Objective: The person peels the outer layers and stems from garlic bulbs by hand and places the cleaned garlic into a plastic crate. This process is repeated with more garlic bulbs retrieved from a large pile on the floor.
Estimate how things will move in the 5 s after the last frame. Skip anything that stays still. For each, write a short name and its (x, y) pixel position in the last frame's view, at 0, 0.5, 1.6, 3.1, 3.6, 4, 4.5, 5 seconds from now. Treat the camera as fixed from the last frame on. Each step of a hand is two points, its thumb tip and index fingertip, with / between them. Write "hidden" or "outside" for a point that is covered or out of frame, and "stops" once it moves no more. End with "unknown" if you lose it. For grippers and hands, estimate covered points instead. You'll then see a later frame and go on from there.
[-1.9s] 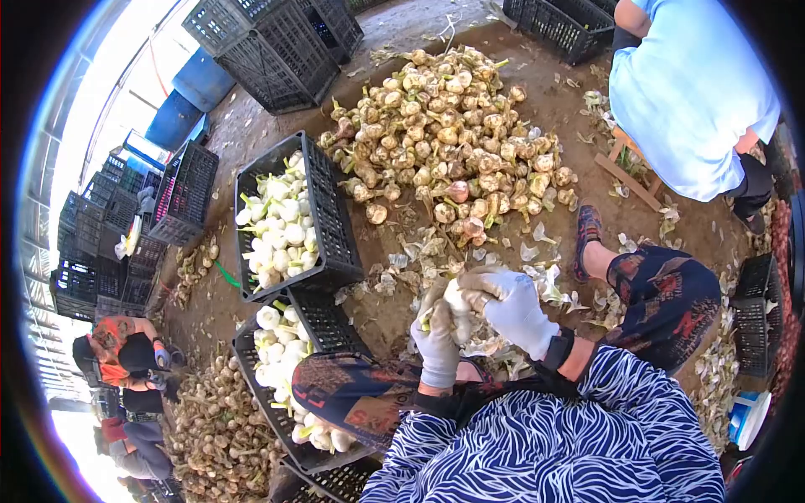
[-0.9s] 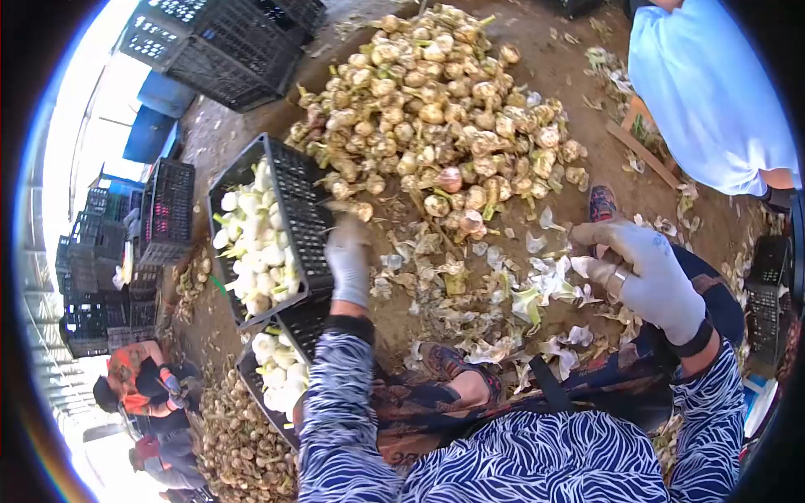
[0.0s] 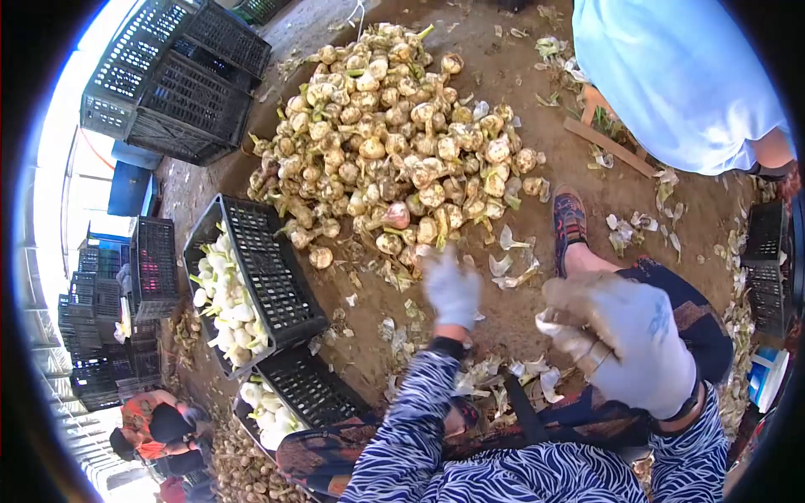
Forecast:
pink-tinged garlic bulb: hidden (421, 307) (431, 380) (417, 379) (427, 361) (420, 362) (418, 359) (402, 373)
left hand: (467, 265)/(450, 246) (419, 317)/(412, 303) (412, 458)/(375, 441) (354, 439)/(383, 418) (402, 441)/(372, 407) (364, 433)/(398, 406) (353, 437)/(375, 414) (355, 454)/(376, 429)
right hand: (565, 333)/(566, 299) (470, 379)/(481, 349) (401, 464)/(395, 447) (395, 461)/(399, 457) (421, 427)/(414, 420) (415, 435)/(408, 430) (415, 443)/(409, 434) (483, 397)/(486, 360)

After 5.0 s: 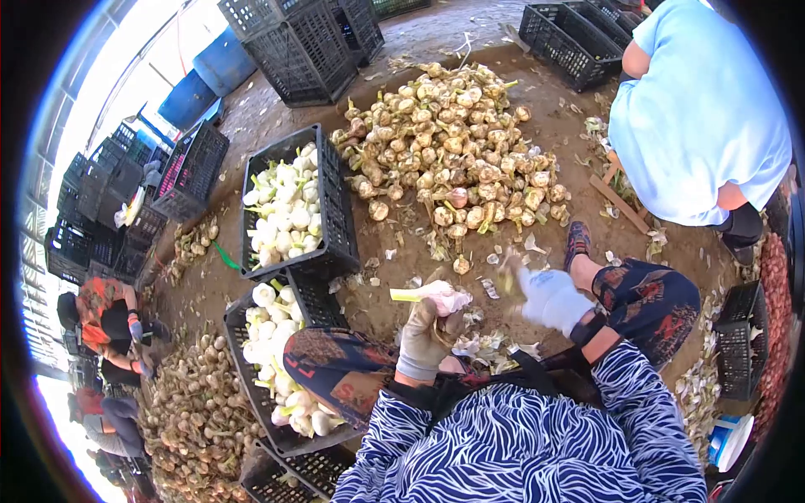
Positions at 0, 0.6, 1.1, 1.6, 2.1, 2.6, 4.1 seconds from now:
pink-tinged garlic bulb: (439, 298) (455, 310) (421, 300) (352, 262) (298, 229) stops
large garlic bulb with long stem: hidden hidden hidden hidden (479, 209) (467, 254) (453, 296)
left hand: (423, 302)/(444, 289) (438, 295)/(456, 280) (401, 290)/(431, 268) (301, 229)/(328, 216) (405, 237)/(418, 238) (485, 272)/(460, 239) (413, 282)/(451, 276)
right hand: (518, 304)/(523, 277) (490, 270)/(498, 268) (514, 351)/(504, 333) (509, 254)/(509, 250) (483, 215)/(482, 210) (482, 222)/(476, 223) (476, 315)/(466, 313)

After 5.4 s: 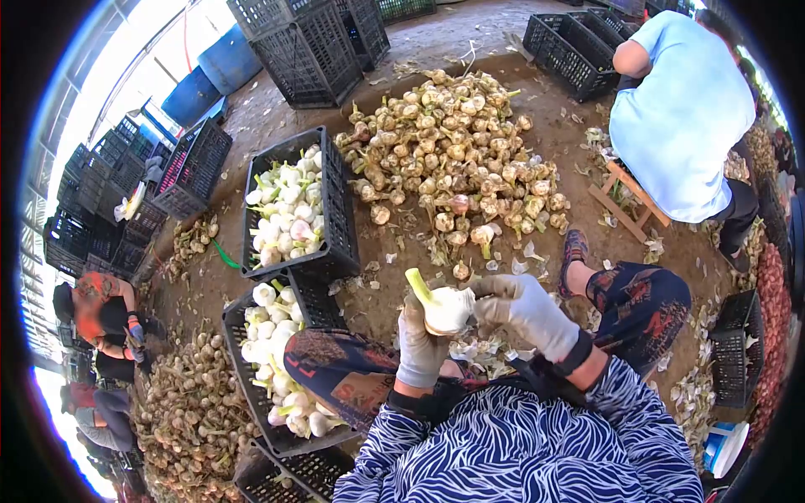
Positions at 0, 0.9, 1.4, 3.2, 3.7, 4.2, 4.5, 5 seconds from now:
large garlic bulb with long stem: (447, 311) (428, 323) (449, 322) (428, 297) (440, 287) (450, 297) (449, 293) (456, 296)
left hand: (403, 303)/(437, 285) (406, 309)/(427, 270) (432, 311)/(445, 281) (397, 289)/(425, 255) (413, 284)/(441, 272) (425, 286)/(462, 287) (421, 286)/(452, 283) (474, 313)/(443, 274)
right hand: (478, 309)/(467, 299) (498, 337)/(499, 317) (464, 317)/(464, 311) (445, 316)/(445, 275) (478, 270)/(474, 263) (471, 285)/(470, 293) (463, 285)/(458, 281) (455, 299)/(465, 274)

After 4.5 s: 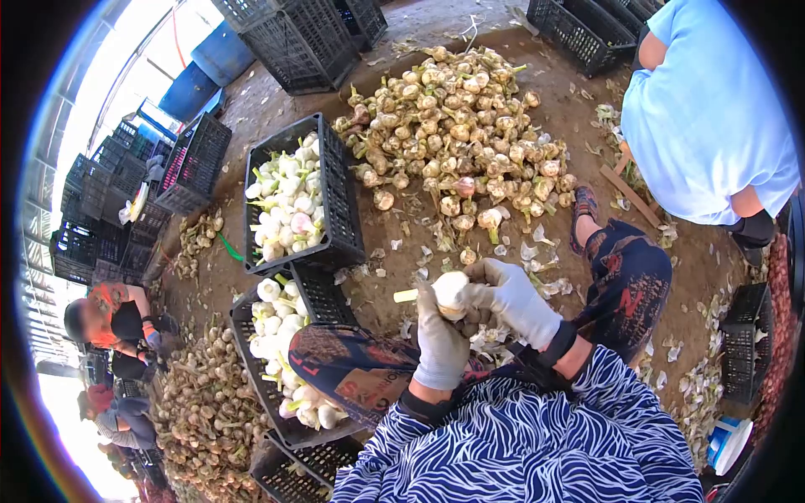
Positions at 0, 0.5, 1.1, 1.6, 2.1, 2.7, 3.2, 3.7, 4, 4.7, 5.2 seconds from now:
large garlic bulb with long stem: (450, 294) (457, 298) (464, 299) (452, 291) (450, 292) (486, 342) (453, 278) (440, 299) (443, 303) (433, 302) (417, 284)
left hand: (421, 287)/(454, 282) (477, 314)/(443, 275) (482, 322)/(449, 272) (412, 291)/(459, 274) (418, 280)/(461, 279) (470, 336)/(500, 314) (452, 305)/(429, 264) (414, 307)/(422, 279) (403, 289)/(430, 273) (406, 294)/(424, 274) (397, 268)/(413, 253)
right hand: (464, 291)/(461, 280) (455, 305)/(467, 274) (489, 292)/(478, 285) (486, 290)/(478, 292) (504, 277)/(484, 275) (475, 277)/(467, 254) (483, 283)/(485, 278) (486, 294)/(494, 276) (455, 324)/(460, 314) (460, 340)/(467, 270) (484, 271)/(489, 272)

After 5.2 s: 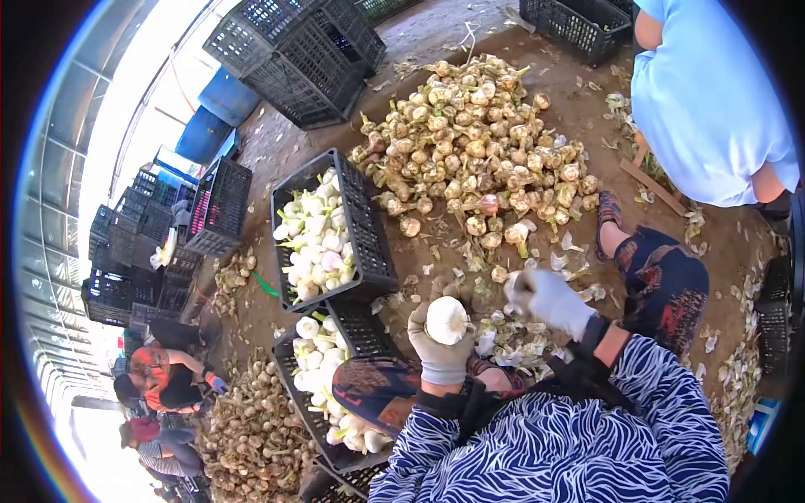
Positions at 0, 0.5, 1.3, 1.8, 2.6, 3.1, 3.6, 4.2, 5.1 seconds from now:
large garlic bulb with long stem: (447, 319) (312, 198) hidden hidden hidden hidden hidden hidden hidden
large garlic bulb with thick green stem: (516, 234) (516, 234) (517, 245) (489, 312) (481, 321) (504, 349) (503, 342) (500, 335) (499, 336)
left hand: (425, 306)/(439, 289) (290, 197)/(306, 190) (501, 234)/(515, 237) (510, 327)/(468, 287) (477, 327)/(475, 302) (477, 342)/(504, 323) (494, 338)/(497, 313) (482, 320)/(492, 314) (476, 313)/(496, 307)
right hand: (511, 297)/(516, 296) (580, 238)/(574, 221) (575, 226)/(577, 203) (493, 303)/(496, 290) (513, 331)/(511, 319) (546, 280)/(542, 274) (526, 343)/(521, 323) (536, 335)/(532, 326) (514, 361)/(512, 348)

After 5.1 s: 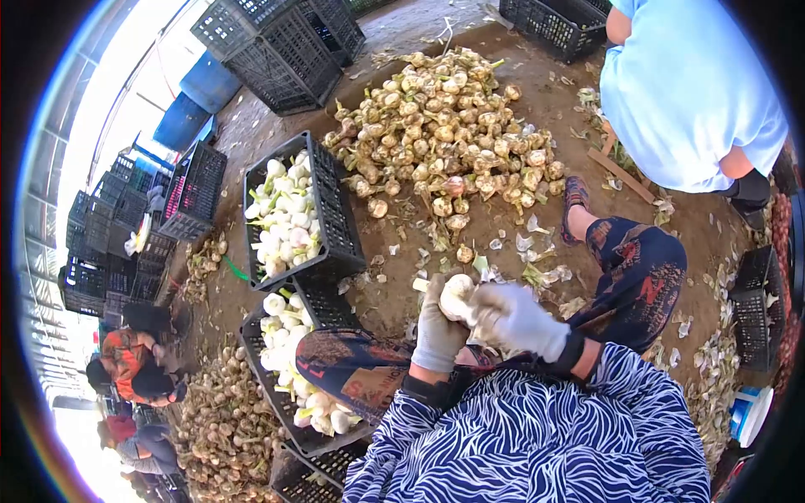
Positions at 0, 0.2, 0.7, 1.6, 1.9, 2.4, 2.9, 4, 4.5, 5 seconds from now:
large garlic bulb with thick green stem: (458, 297) (423, 296) (437, 292) (406, 299) (256, 332) hidden hidden hidden hidden hidden
small tan garlic bulb: (464, 254) (464, 254) (464, 254) (464, 254) (464, 254) (459, 250) (439, 252) (458, 277) (466, 285) (462, 280)
left hand: (436, 277)/(456, 272) (402, 279)/(433, 266) (413, 278)/(422, 248) (370, 289)/(405, 253) (267, 329)/(263, 336) (367, 255)/(362, 242) (444, 259)/(435, 245) (454, 283)/(442, 262) (430, 277)/(459, 276) (445, 279)/(450, 267)
right hand: (474, 321)/(471, 309) (546, 258)/(535, 244) (442, 279)/(446, 272) (473, 256)/(474, 252) (516, 272)/(516, 267) (456, 250)/(465, 246) (448, 242)/(448, 249) (473, 280)/(468, 271) (487, 281)/(485, 269) (483, 294)/(478, 279)

